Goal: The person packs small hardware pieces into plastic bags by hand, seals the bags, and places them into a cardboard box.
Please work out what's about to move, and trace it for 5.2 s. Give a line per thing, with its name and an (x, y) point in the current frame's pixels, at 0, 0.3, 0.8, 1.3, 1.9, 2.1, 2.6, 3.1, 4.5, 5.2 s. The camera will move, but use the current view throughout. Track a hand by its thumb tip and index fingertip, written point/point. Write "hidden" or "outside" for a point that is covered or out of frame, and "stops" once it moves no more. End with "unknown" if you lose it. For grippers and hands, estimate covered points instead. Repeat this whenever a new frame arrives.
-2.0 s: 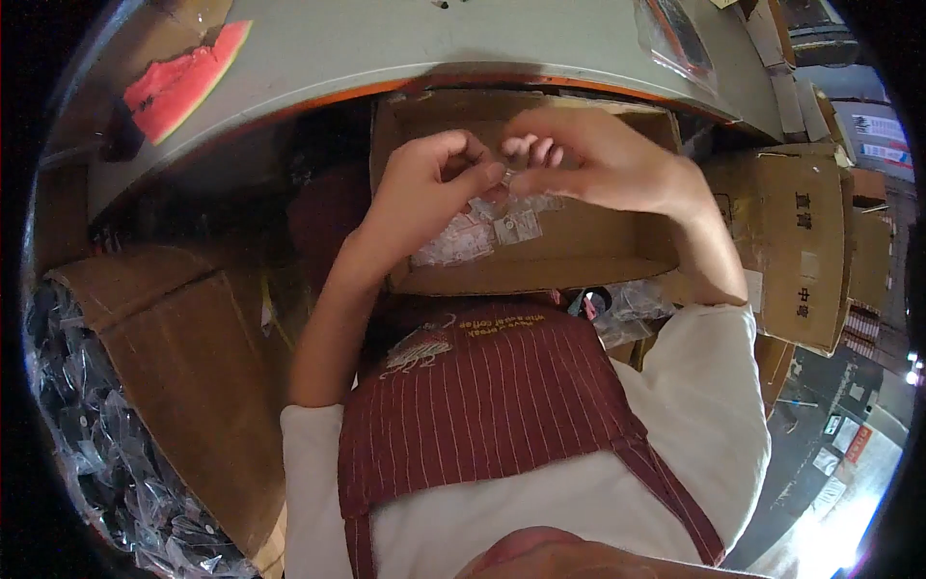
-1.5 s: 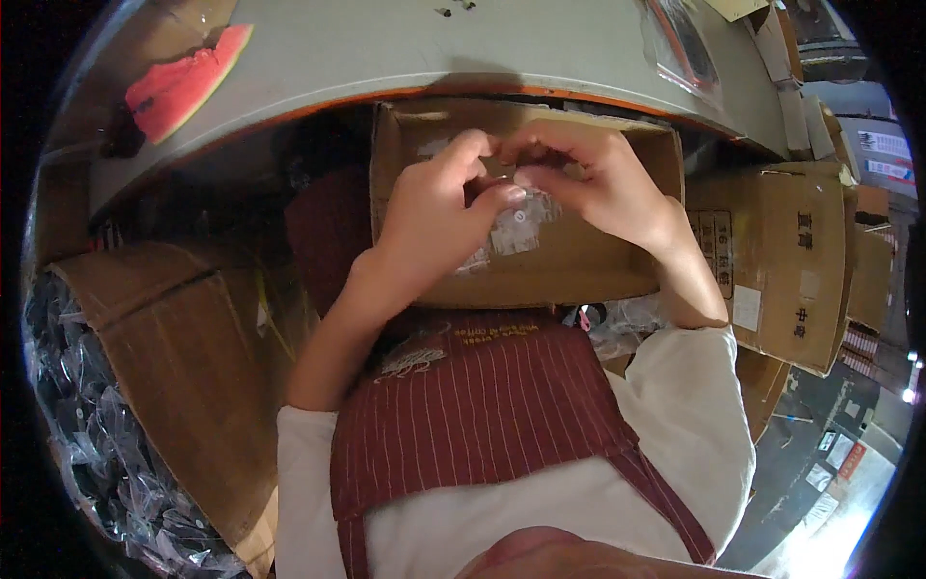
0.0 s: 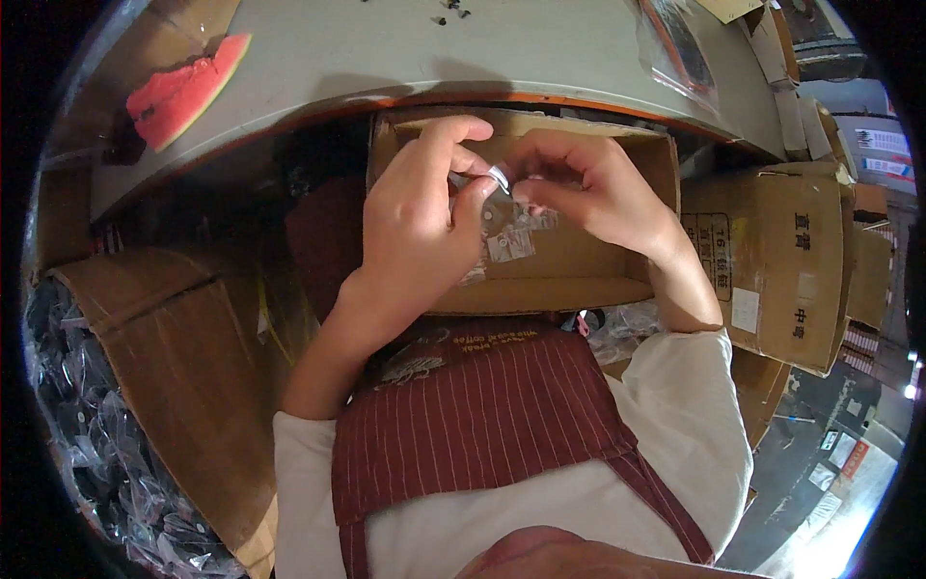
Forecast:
small clear zip bag: (501, 185) (504, 200) (512, 204) (504, 203) (508, 199) (520, 152) (504, 160) (480, 153) (499, 138) (498, 135)
pinch of small black screws: hidden hidden hidden hidden hidden hidden hidden hidden (516, 30) (541, 36)
left hand: (480, 177)/(483, 128) (493, 186)/(491, 144) (519, 195)/(508, 196) (502, 193)/(497, 211) (499, 213)/(489, 209) (496, 177)/(488, 142) (501, 169)/(495, 128) (499, 165)/(481, 135) (520, 149)/(504, 128) (515, 148)/(500, 122)
right hand: (523, 187)/(512, 172) (512, 212)/(524, 207) (515, 213)/(541, 207) (515, 208)/(517, 215) (533, 187)/(545, 178) (533, 164)/(549, 156) (512, 152)/(529, 156) (504, 16)/outside (534, 32)/(528, 21) (551, 36)/(543, 25)

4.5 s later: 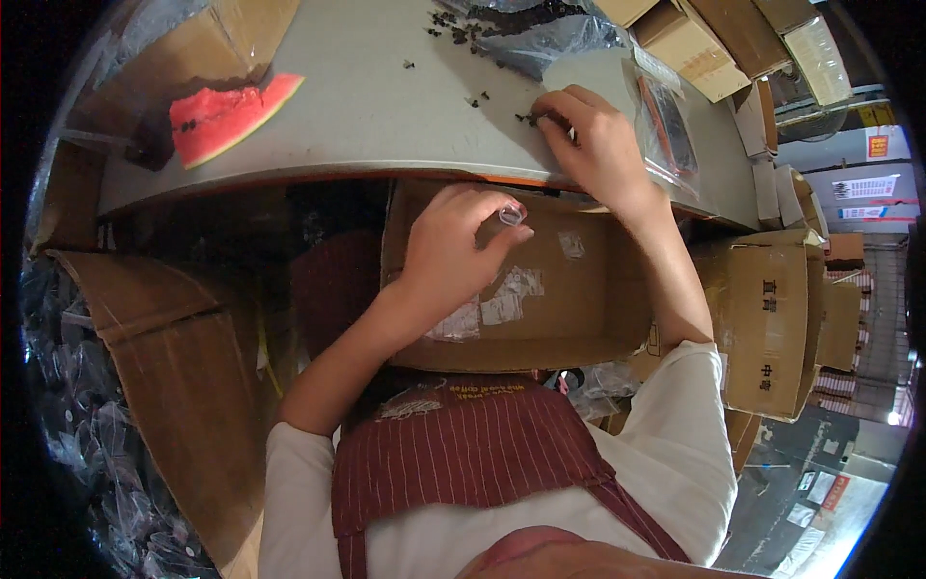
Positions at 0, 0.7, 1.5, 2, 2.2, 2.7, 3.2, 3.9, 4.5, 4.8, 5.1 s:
small clear zip bag: (508, 219) (506, 216) (510, 220) (508, 212) (508, 211) (496, 209) (514, 219) (531, 258) (511, 235) (496, 241) (426, 166)
pinch of small black screws: (532, 119) (552, 125) (567, 119) (518, 203) hidden hidden hidden hidden hidden hidden hidden
left hand: (526, 231)/(512, 210) (521, 229)/(510, 204) (523, 233)/(512, 210) (520, 225)/(508, 196) (523, 227)/(511, 201) (508, 225)/(497, 196) (517, 241)/(504, 221) (517, 214)/(525, 224) (499, 207)/(486, 225) (482, 206)/(474, 220) (402, 136)/(416, 163)
right hand: (548, 122)/(544, 111) (561, 126)/(555, 115) (585, 126)/(573, 114) (536, 208)/(527, 185) (547, 159)/(541, 134) (536, 177)/(523, 155) (534, 227)/(533, 211) (566, 243)/(555, 236) (518, 228)/(515, 221) (504, 226)/(495, 221) (453, 126)/(452, 148)

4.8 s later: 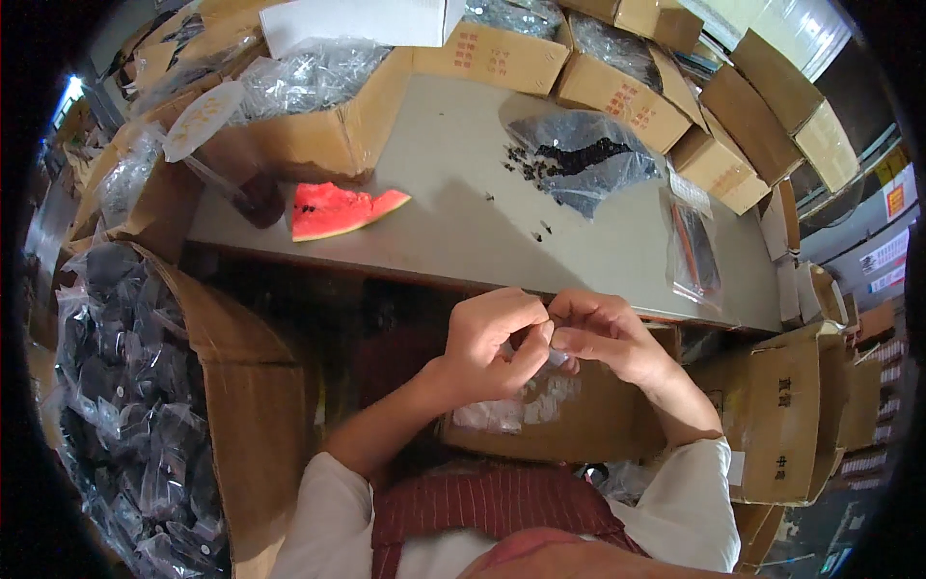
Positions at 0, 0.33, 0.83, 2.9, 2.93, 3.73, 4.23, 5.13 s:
small clear zip bag: (550, 349) (508, 288) (435, 34) hidden hidden hidden hidden hidden
small clear zip bag: hidden hidden hidden (533, 364) (534, 365) (506, 353) (517, 362) (531, 377)
left hand: (542, 321)/(534, 331) (491, 262)/(497, 283) (577, 395)/(584, 377) (535, 351)/(531, 345) (534, 350)/(531, 344) (519, 360)/(512, 326) (518, 379)/(509, 332) (533, 392)/(522, 390)
right hand: (557, 337)/(550, 333) (532, 263)/(528, 278) (471, 67)/(458, 91) (454, 187)/(444, 171) (454, 192)/(446, 178) (514, 362)/(511, 329) (541, 373)/(533, 347) (530, 405)/(545, 400)

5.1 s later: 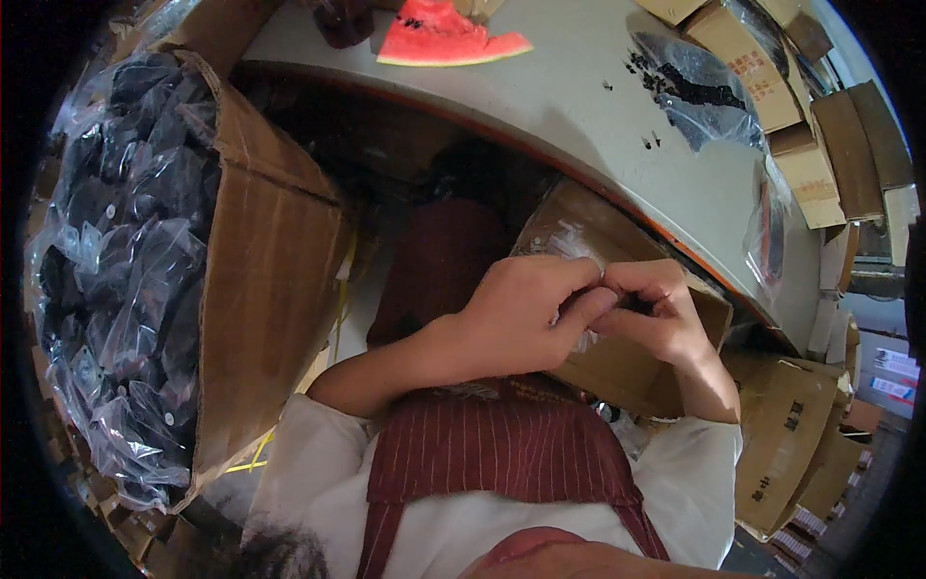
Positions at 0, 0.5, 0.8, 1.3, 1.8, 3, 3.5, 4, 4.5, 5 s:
small clear zip bag: (603, 287) (606, 291) (611, 270) (603, 267) (609, 246) (595, 235) (593, 237) (596, 222) (638, 233) (662, 259)
pinch of small black screws: (651, 140) (651, 140) (651, 140) (651, 140) (651, 158) (666, 113) (610, 85) (615, 210) (631, 248) (658, 285)
left hand: (602, 304)/(590, 298) (590, 307)/(586, 302) (599, 281)/(611, 239) (604, 281)/(600, 252) (627, 261)/(615, 233) (617, 248)/(611, 220) (614, 250)/(607, 222) (616, 242)/(608, 209) (620, 255)/(624, 240) (621, 261)/(634, 257)
right hand: (594, 317)/(609, 317) (611, 295)/(626, 298) (620, 266)/(636, 238) (639, 242)/(643, 221) (665, 164)/(652, 148) (668, 121)/(675, 121) (615, 98)/(618, 84) (631, 222)/(626, 199) (670, 238)/(657, 229) (687, 266)/(688, 238)

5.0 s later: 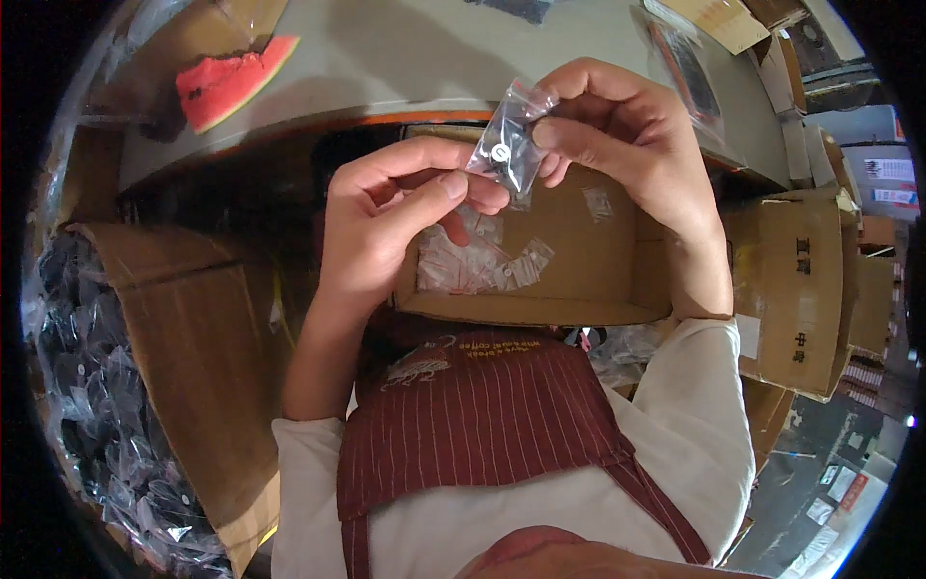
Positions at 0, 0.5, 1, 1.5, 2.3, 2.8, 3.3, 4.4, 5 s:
small clear zip bag: (511, 143) (494, 148) (456, 160) (475, 173) outside hidden hidden hidden hidden
small clear zip bag: hidden hidden hidden hidden hidden hidden (534, 188) (521, 195) (511, 202)
left hand: (458, 172)/(483, 160) (476, 119)/(471, 125) (447, 129)/(442, 140) (453, 150)/(449, 152) (520, 168)/(508, 148) (551, 252)/(555, 241) (522, 154)/(519, 143) (515, 184)/(513, 175) (515, 194)/(511, 214)
right hand: (546, 135)/(531, 105) (504, 138)/(494, 113) (474, 142)/(465, 115) (497, 157)/(487, 142) outside outside (530, 220)/(537, 150) (533, 203)/(555, 204) (510, 229)/(550, 220)

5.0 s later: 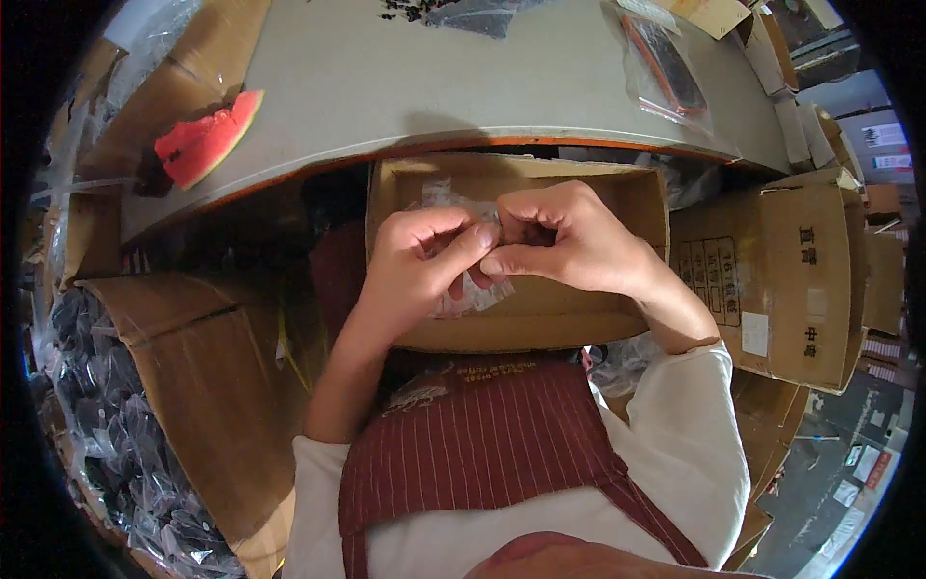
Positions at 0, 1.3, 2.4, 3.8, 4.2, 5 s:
small clear zip bag: (489, 236) (462, 198) (474, 193) (482, 174) stops
pinch of small black screws: hidden hidden (492, 73) (507, 81) (516, 84) (486, 83)
left hand: (491, 229)/(491, 248) (477, 207)/(461, 175) (492, 200)/(475, 180) (499, 180)/(490, 159) stops
right hand: (491, 264)/(531, 250) (499, 111)/(498, 108) (527, 85)/(499, 57) (526, 75)/(515, 66) (537, 90)/(530, 81) (508, 84)/(499, 73)

